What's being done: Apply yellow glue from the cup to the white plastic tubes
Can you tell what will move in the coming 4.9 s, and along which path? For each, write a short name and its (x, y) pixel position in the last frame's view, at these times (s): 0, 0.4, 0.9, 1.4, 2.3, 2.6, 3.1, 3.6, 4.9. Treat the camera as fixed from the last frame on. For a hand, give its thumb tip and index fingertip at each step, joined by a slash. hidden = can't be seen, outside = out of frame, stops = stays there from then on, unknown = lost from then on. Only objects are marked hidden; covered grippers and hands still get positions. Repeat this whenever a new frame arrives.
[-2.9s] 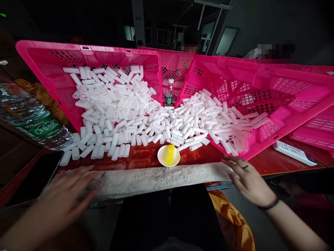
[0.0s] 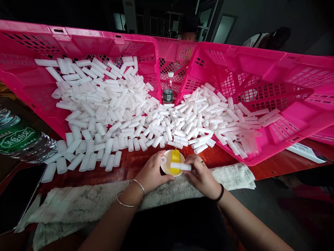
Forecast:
white plastic tube: (181, 166) (179, 167) (196, 185) (258, 233) hidden hidden hidden hidden hidden
translucent tube cap: (163, 160) (161, 158) (183, 187) (247, 233) hidden hidden hidden hidden hidden
white plastic tube: hidden hidden hidden hidden (193, 154) (178, 157) (178, 163) (180, 167) (212, 215)
translucent tube cap: hidden hidden hidden hidden (146, 165) (147, 172) (165, 161) (163, 162) (203, 218)
left hand: (172, 178)/(168, 153) (168, 172)/(165, 156) (188, 194)/(185, 190) (154, 172)/(149, 160) (149, 168)/(148, 161) (144, 175)/(150, 169) (176, 183)/(168, 155) (173, 181)/(168, 155) (207, 217)/(205, 234)
right hand: (186, 170)/(182, 165) (189, 172)/(185, 169) (202, 185)/(195, 185) (261, 218)/(263, 230) (197, 158)/(194, 152) (186, 161)/(178, 158) (184, 166)/(179, 164) (186, 170)/(181, 164) (206, 203)/(206, 214)

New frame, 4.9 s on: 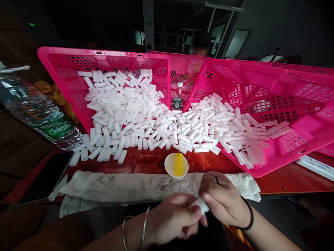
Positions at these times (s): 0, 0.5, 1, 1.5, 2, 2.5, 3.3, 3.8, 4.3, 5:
white plastic tube: (204, 204) (269, 246) hidden hidden hidden hidden hidden hidden hidden hidden
translucent tube cap: (197, 207) outside hidden hidden hidden hidden hidden hidden hidden hidden
white plastic tube: hidden hidden (206, 145) (185, 158) (183, 161) (183, 165) (182, 167) (181, 168) (201, 179) (260, 249)
translucent tube cap: hidden hidden (134, 154) (155, 179) (169, 166) (169, 165) (169, 167) (170, 164) (183, 180) outside
left hand: (200, 206)/(198, 222) (137, 164)/(133, 155) (136, 156)/(134, 154) (151, 180)/(160, 172) (176, 182)/(171, 156) (176, 179)/(173, 155) (177, 179)/(173, 156) (177, 179)/(172, 158) (184, 182)/(185, 176) (125, 146)/(121, 147)
right hand: (200, 193)/(200, 203) (257, 229)/(266, 241) (209, 147)/(205, 143) (189, 163)/(186, 157) (186, 162)/(184, 159) (187, 169)/(184, 166) (187, 172)/(183, 169) (190, 175)/(185, 175) (203, 182)/(198, 175) (249, 200)/(245, 200)

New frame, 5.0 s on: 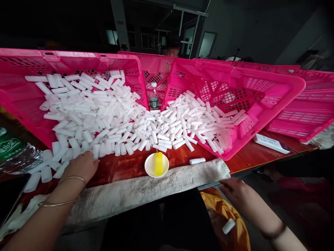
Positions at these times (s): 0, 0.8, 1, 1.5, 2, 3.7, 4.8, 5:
white plastic tube: (197, 161) (162, 158) (163, 159) (162, 164) (163, 169) (212, 221) hidden hidden
translucent tube cap: hidden (142, 171) (149, 165) (150, 165) (152, 166) (212, 223) hidden hidden
translucent tube cap: hidden hidden hidden hidden hidden (132, 144) (142, 170) (151, 164)
left hand: (99, 156)/(95, 158) (149, 180)/(147, 166) (157, 182)/(151, 161) (158, 182)/(152, 159) (158, 182)/(151, 158) (132, 147)/(128, 144) (148, 180)/(143, 169) (157, 184)/(151, 159)
right hand: (221, 183)/(218, 183) (167, 160)/(160, 159) (165, 162)/(161, 158) (167, 165)/(164, 161) (168, 172)/(167, 173) (202, 181)/(202, 175) (165, 161)/(163, 156) (165, 165)/(164, 164)

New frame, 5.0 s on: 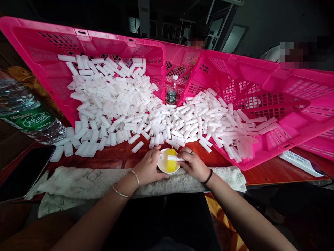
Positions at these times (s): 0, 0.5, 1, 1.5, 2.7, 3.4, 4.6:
white plastic tube: (176, 158) (175, 164) (175, 167) (178, 163) (228, 240) hidden hidden
translucent tube cap: (161, 158) (161, 158) (161, 157) (158, 157) (228, 241) hidden hidden
white plastic tube: hidden hidden hidden hidden hidden (179, 158) (175, 164)
translucent tube cap: (137, 147) (137, 147) (137, 147) (137, 147) (148, 142) (148, 160) (158, 159)
left hand: (167, 179)/(164, 153) (167, 177)/(165, 152) (166, 178)/(165, 153) (162, 163)/(159, 154) (143, 146)/(142, 142) (150, 161)/(151, 156) (167, 179)/(164, 155)
right hand: (178, 161)/(176, 160) (178, 167)/(176, 162) (181, 165)/(178, 161) (184, 166)/(181, 161) (225, 188)/(224, 194) (183, 162)/(179, 158) (179, 166)/(175, 163)

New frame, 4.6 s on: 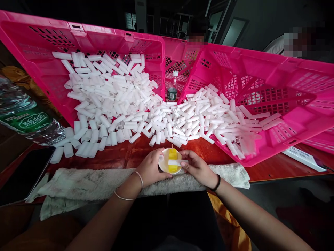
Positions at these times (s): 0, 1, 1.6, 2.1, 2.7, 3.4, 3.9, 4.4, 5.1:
thin wooden stick: (173, 146) (173, 147) (173, 146) (172, 147) (172, 147) (172, 147) (172, 146) (175, 149) (178, 152)
white plastic tube: (178, 162) (177, 166) (175, 169) (187, 167) (202, 191) (231, 205) hidden hidden hidden
translucent tube cap: (161, 158) (161, 157) (161, 158) (172, 167) (190, 197) (231, 220) hidden hidden hidden
left hand: (171, 177)/(166, 153) (170, 178)/(166, 155) (170, 179)/(166, 153) (168, 168)/(171, 162) (187, 196)/(187, 188) (222, 222)/(216, 197) (166, 174)/(160, 147) (168, 176)/(163, 146) (169, 178)/(162, 146)
right hand: (182, 165)/(179, 161) (182, 171)/(181, 168) (185, 173)/(181, 173) (191, 167)/(188, 164) (207, 188)/(201, 185) (240, 183)/(242, 202) (235, 208)/(242, 224) (167, 149)/(167, 151) (181, 150)/(179, 154)

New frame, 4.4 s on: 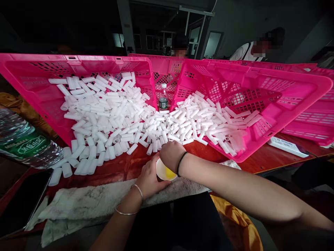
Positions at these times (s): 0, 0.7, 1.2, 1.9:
yellow glue sponge: (170, 172) (170, 167) (169, 167) (172, 165)
thin wooden stick: (171, 154) (175, 157) (172, 155) (179, 154)
right hand: (164, 155)/(164, 157) (177, 154)/(176, 159) (172, 155)/(173, 156) (185, 152)/(185, 155)

